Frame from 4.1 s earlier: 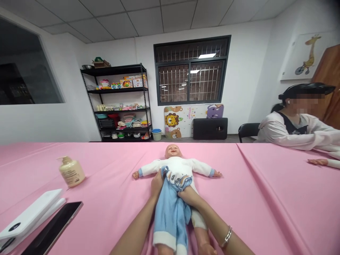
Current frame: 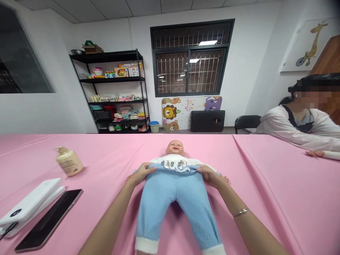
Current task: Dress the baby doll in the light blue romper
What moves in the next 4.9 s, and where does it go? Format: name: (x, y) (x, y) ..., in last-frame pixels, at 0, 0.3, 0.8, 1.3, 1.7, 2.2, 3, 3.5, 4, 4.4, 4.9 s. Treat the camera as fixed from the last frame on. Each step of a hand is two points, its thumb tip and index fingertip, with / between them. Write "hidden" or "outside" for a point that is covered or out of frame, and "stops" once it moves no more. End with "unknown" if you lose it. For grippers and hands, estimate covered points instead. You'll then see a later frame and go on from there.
baby doll: (175, 177) (175, 177) (177, 176) (174, 180) (173, 180) (176, 181) (173, 185) (172, 181) (177, 183) (175, 183) (176, 180)
light blue romper: (175, 195) (177, 192) (180, 191) (178, 197) (177, 198) (178, 200) (179, 204) (179, 199) stops
left hand: (158, 169)/(159, 171) (158, 164)/(158, 167) (162, 175)/(163, 170) (155, 165)/(159, 166) (152, 166)/(148, 164) unknown

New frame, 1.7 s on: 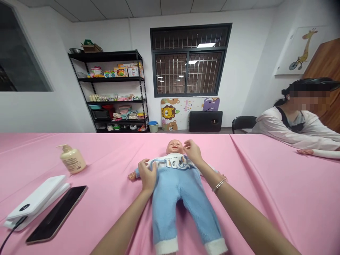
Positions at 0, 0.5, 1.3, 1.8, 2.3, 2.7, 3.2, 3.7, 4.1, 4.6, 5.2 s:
right hand: (183, 148)/(183, 146) (137, 178)/(133, 173) (154, 170)/(156, 167) (164, 152)/(166, 147) (182, 150)/(183, 144) (193, 173)/(196, 176) (196, 167)/(198, 168) (207, 170)/(211, 163) (205, 158)/(211, 143) (190, 167)/(187, 152) (197, 160)/(196, 162)

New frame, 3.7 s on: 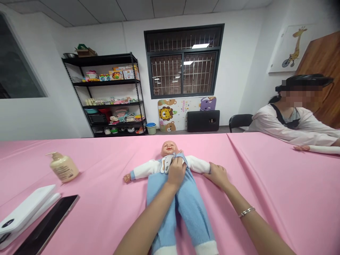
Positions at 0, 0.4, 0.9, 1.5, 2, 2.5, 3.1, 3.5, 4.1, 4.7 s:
left hand: (183, 162)/(185, 154) (183, 164)/(184, 153) (183, 169)/(184, 154) (190, 172)/(189, 169) (191, 175)/(192, 170) (175, 156)/(173, 152) (163, 162)/(160, 163) (154, 183)/(156, 182) (159, 183)/(161, 180) (154, 177)/(157, 174)
right hand: (204, 173)/(208, 165) (201, 161)/(206, 144) (185, 171)/(181, 155) (192, 163)/(191, 165) (182, 153)/(182, 155) unknown

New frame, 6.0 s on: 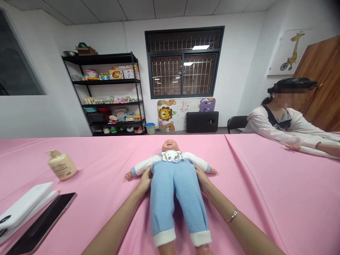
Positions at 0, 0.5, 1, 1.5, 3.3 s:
baby doll: (173, 173) (172, 173) (171, 174) (171, 173) (156, 169)
light blue romper: (175, 188) (174, 187) (173, 187) (172, 186) (157, 180)

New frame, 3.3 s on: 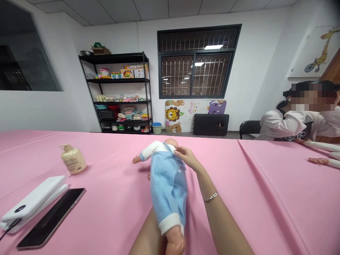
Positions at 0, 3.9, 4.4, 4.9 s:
baby doll: (167, 172) (182, 172) (189, 176) (185, 173)
light blue romper: (168, 184) (186, 188) (194, 191) (188, 190)
right hand: (174, 152)/(174, 148) (173, 152)/(179, 134) (192, 157)/(199, 149) (210, 158)/(217, 158)

